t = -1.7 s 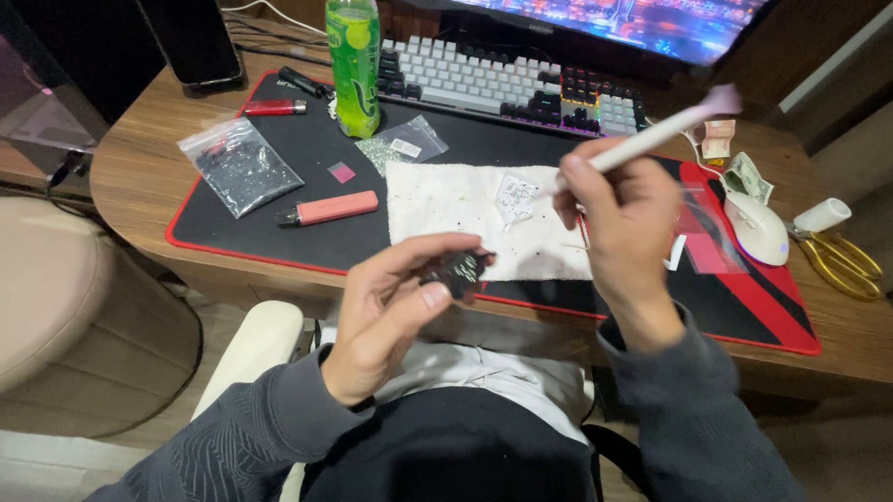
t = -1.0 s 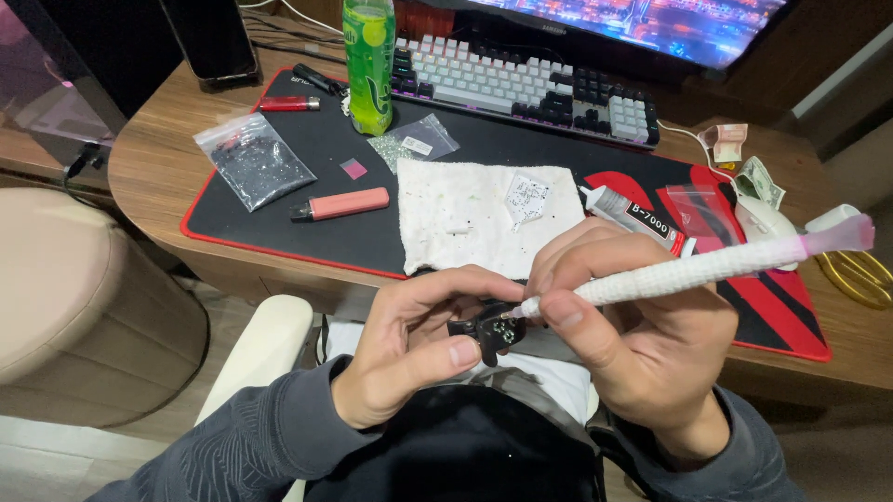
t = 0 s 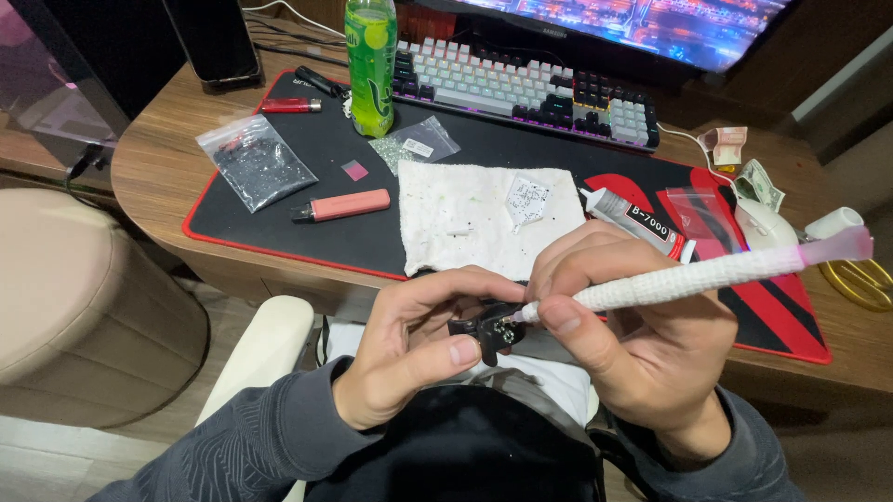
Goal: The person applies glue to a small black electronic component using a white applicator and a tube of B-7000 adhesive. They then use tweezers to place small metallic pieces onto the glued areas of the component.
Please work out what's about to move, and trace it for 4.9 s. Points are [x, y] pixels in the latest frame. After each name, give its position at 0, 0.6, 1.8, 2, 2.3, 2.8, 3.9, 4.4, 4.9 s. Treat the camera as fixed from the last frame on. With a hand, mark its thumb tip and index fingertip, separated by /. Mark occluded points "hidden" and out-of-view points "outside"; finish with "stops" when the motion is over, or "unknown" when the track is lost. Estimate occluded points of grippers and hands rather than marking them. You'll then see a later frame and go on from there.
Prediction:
black hair claw clip with rhinestones: [493, 332] [490, 331] [457, 272] [459, 273] [460, 274] [473, 296] [478, 316] stops
white applicator pen with pink ends: [687, 278] [711, 244] [576, 172] [574, 171] [571, 173] [633, 171] [645, 249] [645, 252] [648, 242]
left hand: [476, 345]/[520, 295] [466, 346]/[524, 300] [429, 267]/[483, 266] [432, 267]/[483, 269] [435, 268]/[489, 266] [449, 284]/[503, 292] [453, 306]/[507, 302] stops
right hand: [550, 296]/[549, 298] [588, 275]/[585, 272] [537, 187]/[537, 191] [537, 188]/[536, 194] [534, 190]/[532, 193] [560, 190]/[557, 199] [536, 281]/[536, 275] [530, 278]/[531, 284] [547, 273]/[546, 272]

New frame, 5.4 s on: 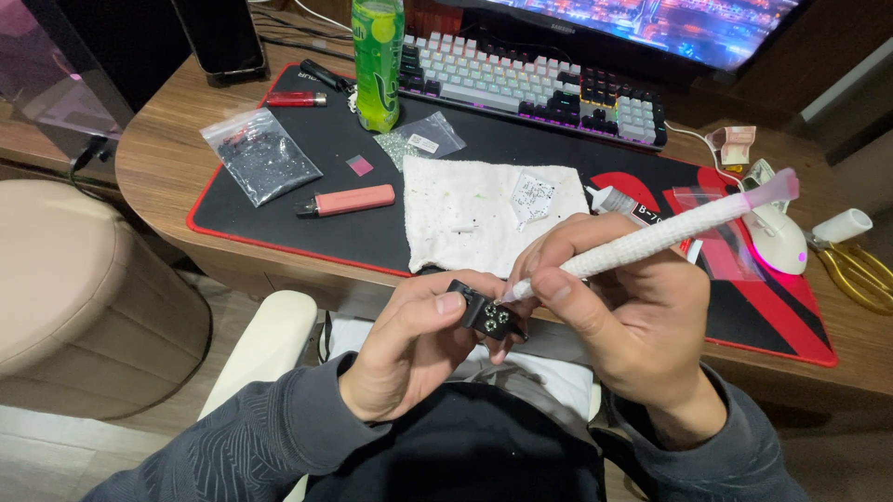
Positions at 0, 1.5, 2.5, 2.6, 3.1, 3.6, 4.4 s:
black hair claw clip with rhinestones: [484, 314] [456, 255] [488, 312] [488, 321] [477, 360] stops
white applicator pen with pink ends: [646, 241] [562, 236] stops
tube of B-7000 glue: [636, 212] [638, 213] [803, 207] [769, 271] [673, 378] [673, 366] [677, 365]
left hand: [460, 302]/[513, 300] [441, 271]/[462, 232] [497, 351]/[484, 285] [499, 363]/[479, 291] [497, 419]/[469, 320] [493, 416]/[476, 316] [491, 414]/[475, 311]
right hand: [542, 272]/[540, 272] [615, 224]/[625, 194] [776, 247]/[774, 113] [759, 327]/[728, 225] [608, 417]/[579, 318] [580, 387]/[564, 331] [578, 379]/[557, 324]

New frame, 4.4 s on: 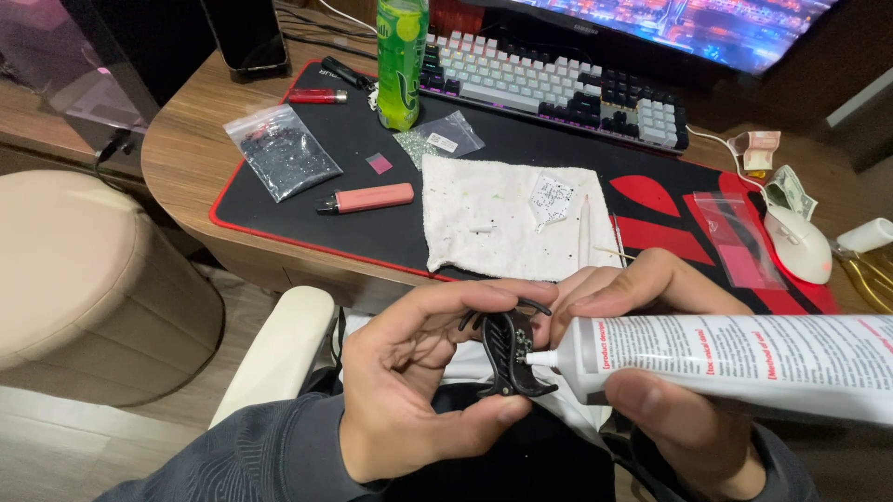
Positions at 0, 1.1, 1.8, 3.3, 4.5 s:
black hair claw clip with rhinestones: [509, 350] [505, 348] [503, 348] [495, 342] [484, 306]
tube of B-7000 glue: [733, 363] [725, 357] [725, 356] [866, 209] [672, 187]
left hand: [525, 409]/[509, 306] [521, 408]/[505, 305] [520, 406]/[503, 303] [496, 391]/[497, 296] [478, 333]/[486, 269]
right hand: [622, 376]/[595, 321] [618, 373]/[591, 322] [610, 367]/[594, 323] outside/[803, 185] [646, 208]/[665, 158]

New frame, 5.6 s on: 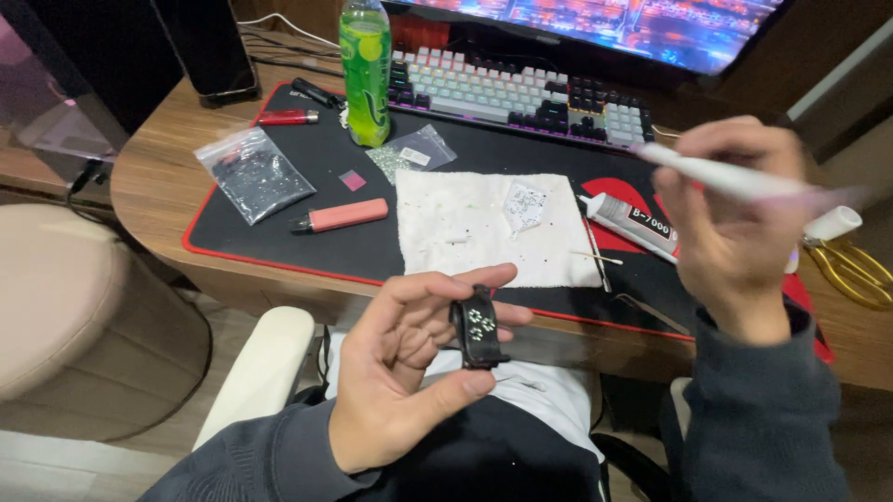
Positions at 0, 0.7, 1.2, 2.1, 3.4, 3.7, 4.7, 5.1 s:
black hair claw clip with rhinestones: [477, 328] [480, 359] [477, 356] stops
white applicator pen with pink ends: [739, 181] [671, 325] [667, 361] [663, 385] stops
left hand: [490, 378]/[465, 302] [476, 409]/[484, 310] [480, 407]/[479, 306] [475, 404]/[475, 304] stops
right hand: [668, 166]/[704, 149] [581, 355]/[600, 331] [556, 361]/[557, 343] [546, 366]/[548, 351] [545, 371]/[545, 355] [548, 373]/[552, 354] [541, 366]/[543, 351] [538, 368]/[541, 355]

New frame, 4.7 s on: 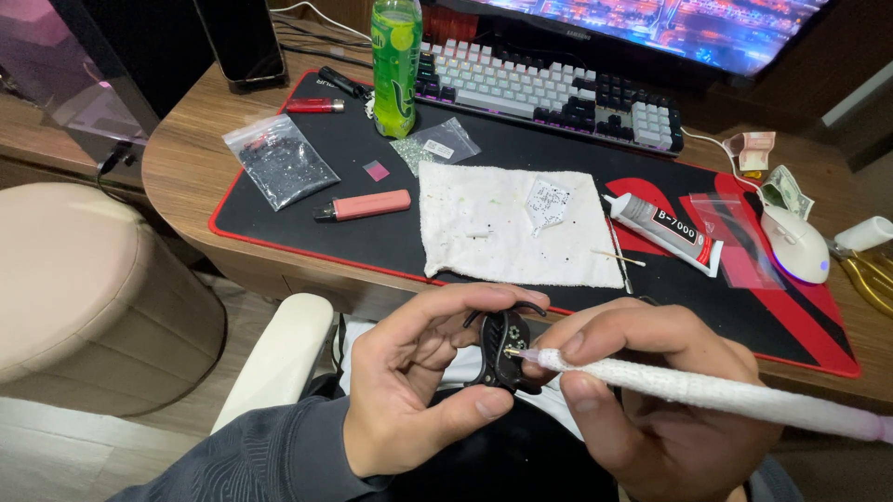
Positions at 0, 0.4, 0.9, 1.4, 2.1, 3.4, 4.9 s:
black hair claw clip with rhinestones: [502, 349] [502, 347] [502, 350] [496, 343] [487, 318] [488, 309] [544, 367]
white applicator pen with pink ends: [705, 392] [704, 393] [709, 391] [781, 213] [723, 301] stops
curved metal tweezers: hidden hidden hidden [687, 320] [687, 320] [673, 312] [776, 436]
left hand: [503, 397]/[509, 297] [503, 395]/[508, 297] [499, 400]/[506, 299] [477, 377]/[520, 306] [473, 334]/[500, 286] [466, 325]/[502, 276] [508, 376]/[554, 327]
right hand: [574, 363]/[576, 348] [572, 365]/[574, 352] [589, 370]/[592, 350] [666, 200]/[678, 189] [588, 441]/[573, 444] [665, 316]/[676, 316] [676, 379]/[656, 379]

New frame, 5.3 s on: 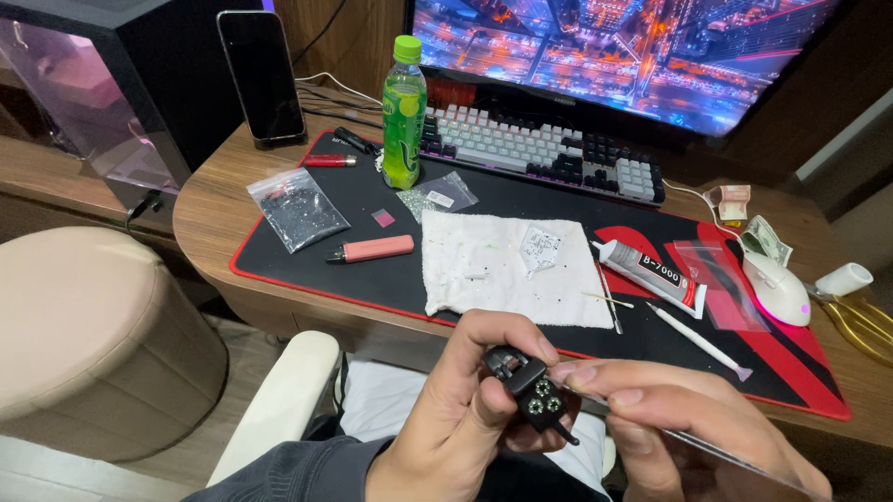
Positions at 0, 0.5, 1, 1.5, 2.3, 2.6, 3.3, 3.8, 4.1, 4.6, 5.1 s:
curved metal tweezers: [698, 445] [688, 441] [681, 447] [678, 452] [665, 460] [662, 454] [661, 472] [662, 470] [662, 470] [703, 389] [690, 403]
left hand: [500, 392]/[541, 357] [490, 387]/[535, 350] [491, 393]/[538, 355] [487, 389]/[535, 354] [491, 387]/[535, 353] [488, 383]/[534, 351] [491, 393]/[533, 358] [493, 393]/[533, 356] [491, 396]/[532, 357] [513, 345]/[563, 349] [513, 351]/[558, 361]
right hand: [632, 414]/[609, 397] [629, 416]/[608, 400] [627, 412]/[570, 393] [624, 422]/[569, 395] [615, 446]/[596, 424] [612, 431]/[598, 419] [600, 446]/[590, 431] [596, 440]/[594, 431] [601, 447]/[593, 434] [627, 363]/[627, 367] [611, 373]/[607, 380]

